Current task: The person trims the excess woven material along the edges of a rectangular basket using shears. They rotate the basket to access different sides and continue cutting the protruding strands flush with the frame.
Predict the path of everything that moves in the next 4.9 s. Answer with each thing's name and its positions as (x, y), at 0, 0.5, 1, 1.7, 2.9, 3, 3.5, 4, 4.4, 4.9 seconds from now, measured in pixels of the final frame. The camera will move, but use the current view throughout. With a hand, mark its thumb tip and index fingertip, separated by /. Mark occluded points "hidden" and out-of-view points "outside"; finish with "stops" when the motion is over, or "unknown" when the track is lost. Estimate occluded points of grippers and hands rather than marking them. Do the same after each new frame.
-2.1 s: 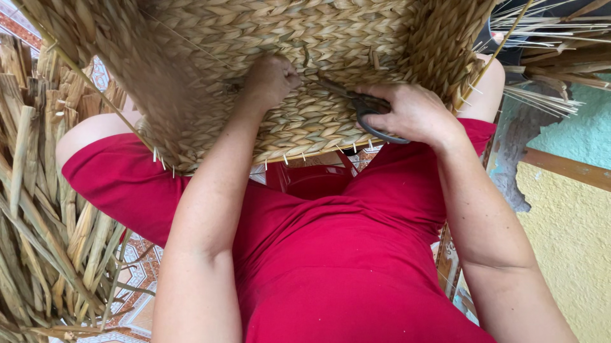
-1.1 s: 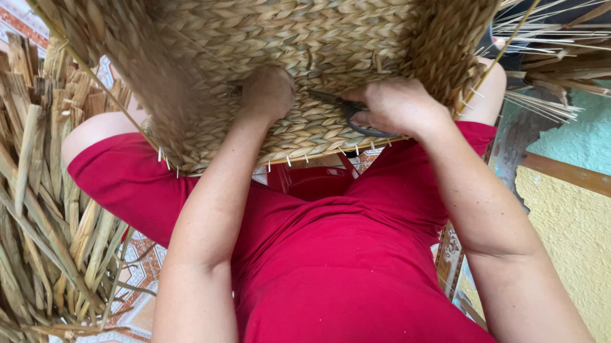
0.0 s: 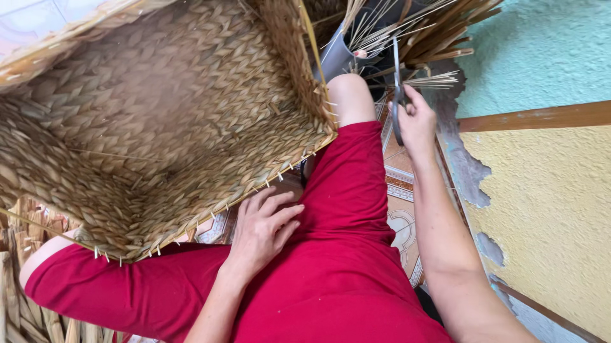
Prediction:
rectangular woven basket with yellow wire rim: (172, 119) (172, 119) (172, 119) outside (0, 28) (8, 27) (69, 22) (140, 55) (157, 83) (185, 94)
dark metal shears: (397, 93) (376, 58) hidden hidden hidden hidden hidden hidden (365, 45) (365, 45)
left hand: (292, 218)/(295, 202) (238, 230)/(240, 218) (13, 218)/outside outside outside outside outside outside (48, 149)/outside (82, 150)/(35, 126)
right hand: (394, 106)/(403, 88) (373, 62)/(393, 37) (332, 28)/(325, 20) outside outside outside outside outside (290, 40)/(280, 19) (304, 33)/(300, 2)

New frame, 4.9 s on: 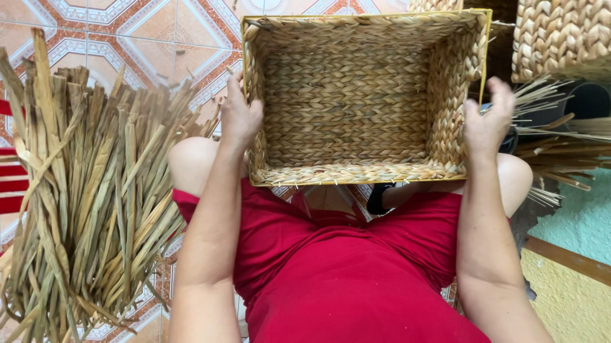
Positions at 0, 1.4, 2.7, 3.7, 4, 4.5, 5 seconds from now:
rectangular woven basket with yellow wire rim: (358, 100) (355, 91) (372, 88) (370, 99) (371, 100) (342, 85) (329, 86)
left hand: (252, 97)/(235, 65) (258, 61)/(244, 41) (266, 104)/(263, 83) (283, 141)/(284, 114) (291, 141)/(290, 116) (231, 82)/(240, 53) (217, 86)/(212, 58)
right hand: (467, 103)/(479, 80) (415, 88)/(412, 85) (472, 121)/(481, 101) (473, 105)/(474, 88) (468, 105)/(467, 92) (493, 103)/(461, 106) (447, 128)/(438, 120)

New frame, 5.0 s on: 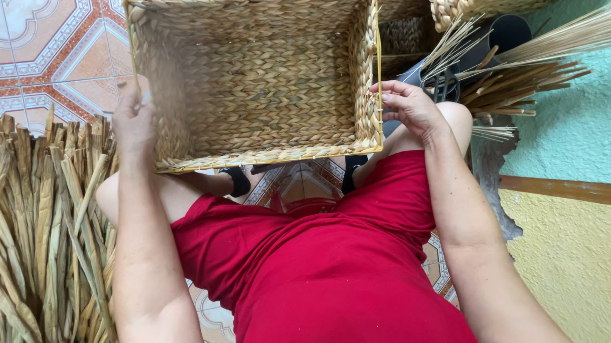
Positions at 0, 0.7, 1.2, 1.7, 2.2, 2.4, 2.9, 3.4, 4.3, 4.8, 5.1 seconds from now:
rectangular woven basket with yellow wire rim: (258, 78) (252, 82) (247, 79) (210, 78) (218, 77) (201, 79) (252, 86) (267, 95) (285, 71) (290, 78) (288, 72)
left hand: (146, 104)/(134, 77) (387, 151)/(366, 103) (363, 156)/(353, 107) (303, 169)/(304, 117) (203, 149)/(220, 97) (139, 140)/(164, 90) (154, 141)/(191, 124) (217, 143)/(231, 118) (238, 127)/(242, 110) (241, 135)/(245, 119) (241, 128)/(247, 112)
right hand: (384, 92)/(375, 87) (380, 103)/(378, 89) (363, 101)/(363, 100) (337, 78)/(334, 74) outside outside (407, 103)/(390, 91) (385, 118)/(408, 104) (245, 120)/(253, 111) (486, 94)/(488, 86) (446, 127)/(467, 108)

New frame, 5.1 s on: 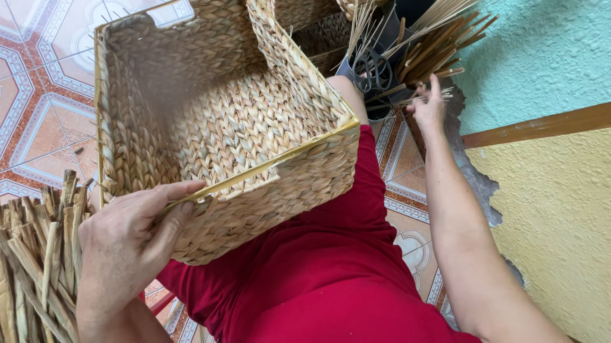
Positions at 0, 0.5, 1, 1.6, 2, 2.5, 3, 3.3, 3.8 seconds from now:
rectangular woven basket with yellow wire rim: (224, 124) (225, 119) (218, 132) (186, 152) (179, 152) (150, 177) (165, 177) (177, 174) (202, 164)
single flat dried reed strip: (441, 74) hidden hidden (173, 235) (162, 241) (193, 264) (221, 263) (227, 262) (242, 256)
left hand: (190, 204)/(192, 184) (153, 196)/(151, 173) (119, 211)/(116, 207) (159, 220)/(150, 214) (165, 230)/(142, 212) (130, 234)/(132, 235) (125, 249)/(129, 241) (150, 247)/(141, 243) (169, 237)/(162, 229)

